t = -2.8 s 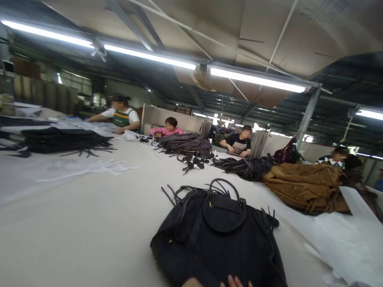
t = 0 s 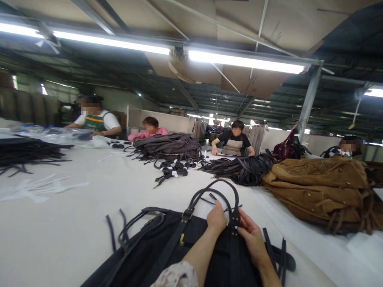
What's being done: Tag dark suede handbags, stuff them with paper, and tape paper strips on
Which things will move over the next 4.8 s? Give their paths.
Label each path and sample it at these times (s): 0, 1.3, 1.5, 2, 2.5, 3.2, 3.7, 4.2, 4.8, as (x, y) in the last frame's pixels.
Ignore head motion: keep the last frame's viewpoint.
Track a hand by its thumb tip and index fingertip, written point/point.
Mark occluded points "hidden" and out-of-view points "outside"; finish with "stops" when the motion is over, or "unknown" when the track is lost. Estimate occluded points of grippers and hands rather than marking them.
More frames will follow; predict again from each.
black suede handbag: (197, 254) (185, 257) (188, 254) (173, 276) (182, 273) (170, 263) (167, 256) (165, 254) (160, 255)
small white paper strip: hidden hidden hidden hidden outside (230, 243) (210, 206) (210, 199) (210, 189)
left hand: (223, 217)/(219, 203) (204, 221)/(206, 224) (202, 220)/(205, 223) (209, 190)/(211, 174) (212, 191)/(213, 192) (206, 193)/(209, 194) (208, 195)/(209, 188) (209, 200)/(202, 176) (205, 197)/(209, 198)
right hand: (238, 228)/(239, 209) (222, 202)/(227, 198) (227, 181)/(231, 180) (232, 195)/(232, 194) outside (234, 281)/(236, 275) (208, 222)/(206, 218) (208, 230)/(201, 223) (203, 203)/(201, 201)

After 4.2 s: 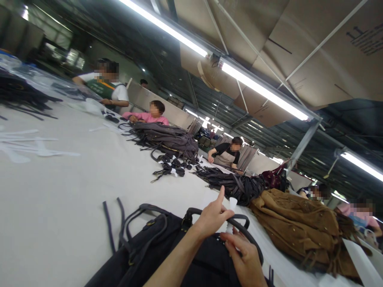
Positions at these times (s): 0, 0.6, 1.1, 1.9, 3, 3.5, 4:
black suede handbag: (189, 259) (187, 260) (187, 258) (184, 259) (181, 268) (182, 275) outside
small white paper strip: (231, 212) (237, 203) (234, 200) (232, 201) (212, 203) (213, 201) (219, 208)
long wide white paper strip: hidden hidden hidden hidden (209, 221) (208, 221) outside
left hand: (231, 213)/(223, 187) (230, 210)/(233, 212) (231, 201)/(234, 204) (222, 206)/(232, 205) (203, 228)/(203, 232) (194, 227)/(201, 213) (206, 243)/(206, 233)
right hand: (228, 243)/(220, 235) (236, 217)/(229, 212) (235, 203)/(242, 199) (235, 199)/(235, 197) (217, 198)/(218, 197) (217, 207)/(217, 210) outside

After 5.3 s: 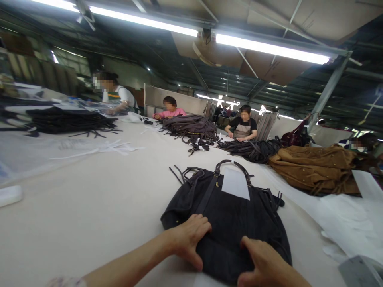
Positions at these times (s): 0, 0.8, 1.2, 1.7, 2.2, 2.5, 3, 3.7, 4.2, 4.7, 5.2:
black suede handbag: (226, 223) (223, 217) (226, 216) (225, 210) (223, 210) (222, 208) (222, 208) (222, 207) stops
left hand: (200, 274)/(210, 235) (209, 242)/(211, 231) (210, 229)/(212, 223) (220, 206)/(222, 205) (227, 204)/(227, 209) (225, 201)/(224, 208) (227, 203)/(225, 207) (235, 219)/(232, 210) (235, 226)/(237, 218) (237, 225)/(237, 215) (245, 231)/(247, 213)
right hand: outside/(241, 249) (261, 286)/(257, 249) (222, 263)/(228, 228) (223, 227)/(227, 214) (245, 244)/(245, 231) (249, 239)/(249, 233) (262, 213)/(266, 223) (241, 224)/(249, 221) (260, 231)/(263, 226) (246, 220)/(251, 216) (253, 227)/(252, 216)

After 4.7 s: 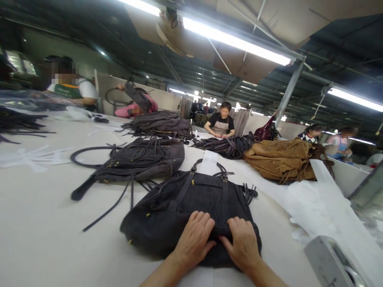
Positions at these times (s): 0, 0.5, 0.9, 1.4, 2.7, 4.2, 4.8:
left hand: (215, 240)/(214, 228) (224, 246)/(225, 224) (222, 243)/(223, 239) (216, 262)/(222, 255) (215, 264)/(230, 239) (231, 269)/(238, 260) (219, 266)/(212, 265)
right hand: (225, 232)/(230, 226) (232, 238)/(230, 225) (255, 249)/(246, 245) (264, 275)/(253, 267) (256, 251)/(255, 240) (252, 242)/(251, 224) (202, 200)/(195, 189)

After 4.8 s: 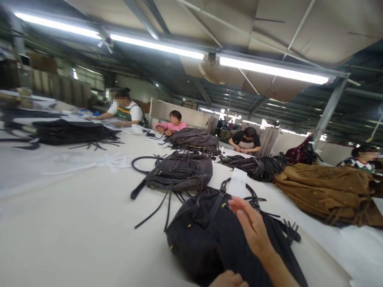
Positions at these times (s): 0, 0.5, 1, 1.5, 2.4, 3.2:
left hand: outside (190, 262)/(204, 237) (189, 210)/(187, 220) (194, 275)/(213, 234) (194, 249)/(197, 231) (193, 257)/(205, 242)
right hand: (238, 218)/(231, 205) (218, 268)/(219, 245) unknown

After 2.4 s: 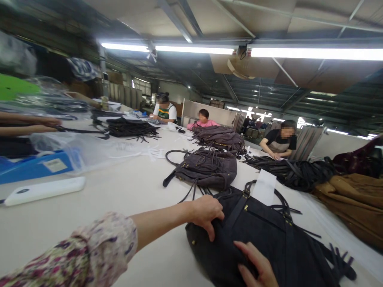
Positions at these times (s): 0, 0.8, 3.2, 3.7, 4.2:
black suede handbag: (257, 243) (260, 243) (258, 244) (251, 240) (251, 237)
left hand: (215, 242)/(218, 225) (214, 250)/(226, 238) (194, 240)/(194, 245) (240, 256)/(246, 229) (222, 267)/(230, 245)
right hand: (244, 268)/(238, 249) (241, 267)/(232, 249) outside unknown

